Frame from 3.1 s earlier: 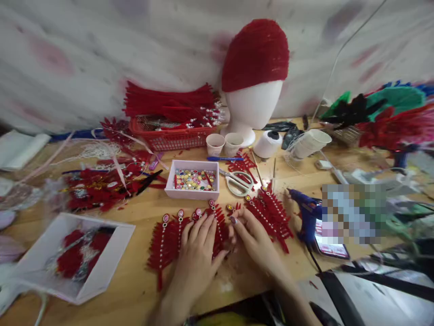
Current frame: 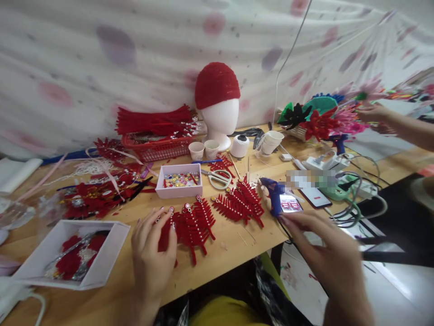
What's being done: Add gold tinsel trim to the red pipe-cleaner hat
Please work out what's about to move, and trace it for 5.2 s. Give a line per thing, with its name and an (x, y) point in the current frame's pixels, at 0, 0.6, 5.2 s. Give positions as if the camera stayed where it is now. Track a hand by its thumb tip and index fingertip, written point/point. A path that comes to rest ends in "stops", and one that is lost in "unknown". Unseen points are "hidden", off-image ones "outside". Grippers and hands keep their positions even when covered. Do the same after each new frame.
left hand: (169, 226)/(173, 213) (247, 217)/(250, 199) (195, 77)/(194, 77)
right hand: (286, 224)/(282, 220) (255, 217)/(251, 221) (232, 85)/(234, 91)

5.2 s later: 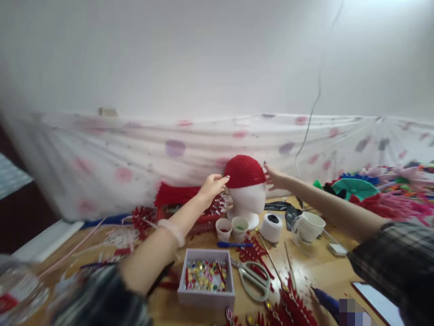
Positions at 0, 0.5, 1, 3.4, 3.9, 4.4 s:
red pipe-cleaner hat: (245, 170) (246, 172) (253, 169) (254, 162) (254, 157) (256, 146)
white foam mannequin head: (247, 195) (248, 195) (252, 194) (252, 187) (253, 182) (255, 187)
right hand: (257, 172)/(258, 174) (257, 165)/(253, 173) (261, 162)/(257, 173) (258, 170)/(256, 170) (259, 166)/(257, 165) (266, 151)/(261, 152)

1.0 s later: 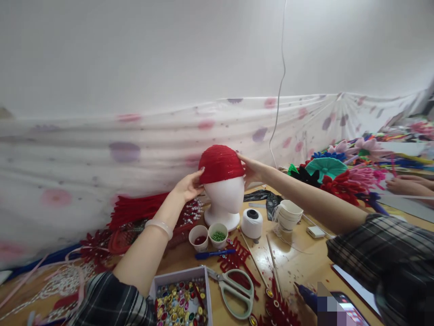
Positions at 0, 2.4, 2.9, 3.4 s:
red pipe-cleaner hat: (221, 163) (219, 156) (218, 149) (216, 135)
white foam mannequin head: (224, 192) (224, 184) (223, 178) (226, 184)
left hand: (201, 168)/(204, 169) (214, 170)/(206, 162) (217, 164)/(200, 153) (206, 138)/(198, 137)
right hand: (232, 152)/(230, 165) (228, 163)/(228, 162) (228, 159)/(228, 157) (232, 140)/(230, 142)

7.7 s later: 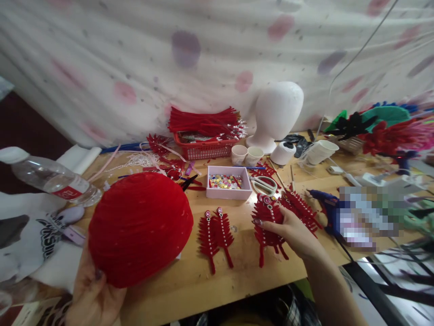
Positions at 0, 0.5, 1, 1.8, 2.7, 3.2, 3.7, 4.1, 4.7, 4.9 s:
red pipe-cleaner hat: (140, 226) (145, 227) (154, 227) stops
bunch of red beaded pipe-cleaner leaves: (268, 223) (272, 220) (276, 221) (297, 215) (285, 208) (291, 210) (289, 210) (294, 210) (279, 227) (282, 222)
red beaded pipe-cleaner leaf: (223, 232) (223, 232) (223, 232) (244, 223) (253, 196) (260, 196) (261, 199) (278, 210) (259, 235) (259, 226)
left hand: (105, 257)/(97, 236) (129, 263)/(105, 228) (198, 267)/(192, 259) (235, 223)/(233, 224) (231, 227)/(235, 232) (250, 213)/(244, 216) (259, 210)/(262, 221) (250, 226)/(257, 233) (260, 205)/(261, 213) (242, 196)/(239, 198)
right hand: (256, 221)/(256, 210) (261, 218)/(261, 210) (267, 224)/(260, 204) (295, 219)/(281, 211) (286, 200)/(272, 197) (297, 206)/(284, 192) (297, 205)/(278, 189) (306, 199)/(283, 186) (297, 221)/(276, 205) (286, 219)/(267, 203)

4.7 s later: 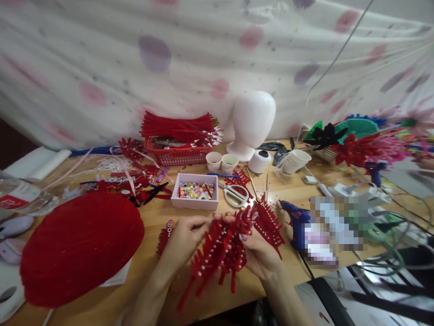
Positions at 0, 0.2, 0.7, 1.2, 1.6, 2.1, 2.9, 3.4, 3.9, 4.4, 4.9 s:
bunch of red beaded pipe-cleaner leaves: (227, 244) (228, 240) (230, 242) (229, 242) (229, 241) (232, 236) (230, 243) (225, 235) (230, 236) (226, 235) (225, 243)
red beaded pipe-cleaner leaf: (205, 254) (203, 244) hidden hidden hidden hidden hidden hidden hidden hidden hidden
left hand: (214, 218)/(217, 226) (192, 210)/(193, 210) (225, 232)/(230, 222) (221, 220)/(219, 228) (223, 203)/(219, 213) (181, 203)/(175, 194) (238, 219)/(228, 229) (238, 236)/(231, 232) (233, 237)/(234, 249) (228, 217)/(218, 239) (215, 231)/(204, 229)
right hand: (241, 239)/(227, 220) (231, 237)/(219, 218) (226, 243)/(220, 229) (226, 242)/(221, 226) (226, 243)/(221, 230) (230, 240)/(224, 222) (226, 245)/(212, 230) (227, 245)/(210, 230) (222, 244)/(207, 239) (223, 243)/(208, 227) (234, 239)/(215, 228)

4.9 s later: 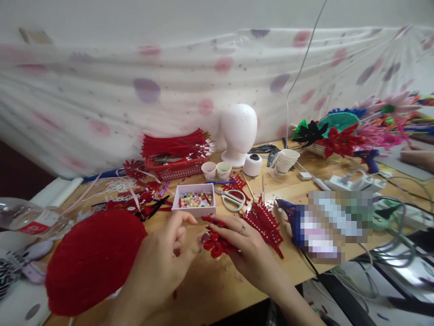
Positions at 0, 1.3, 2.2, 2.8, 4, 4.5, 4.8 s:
bunch of red beaded pipe-cleaner leaves: (216, 240) (211, 234) (214, 214) (203, 192) (190, 193) stops
left hand: (203, 228)/(196, 229) (200, 229)/(196, 250) (175, 241)/(178, 241) (167, 246)/(165, 246) (168, 258)/(174, 245) (192, 221)/(190, 214) (199, 207)/(200, 205)
right hand: (226, 237)/(205, 227) (223, 228)/(206, 222) (219, 219)/(210, 207) (199, 183)/(202, 183) (159, 288)/(155, 265) (221, 206)/(220, 211) (232, 190)/(233, 198)

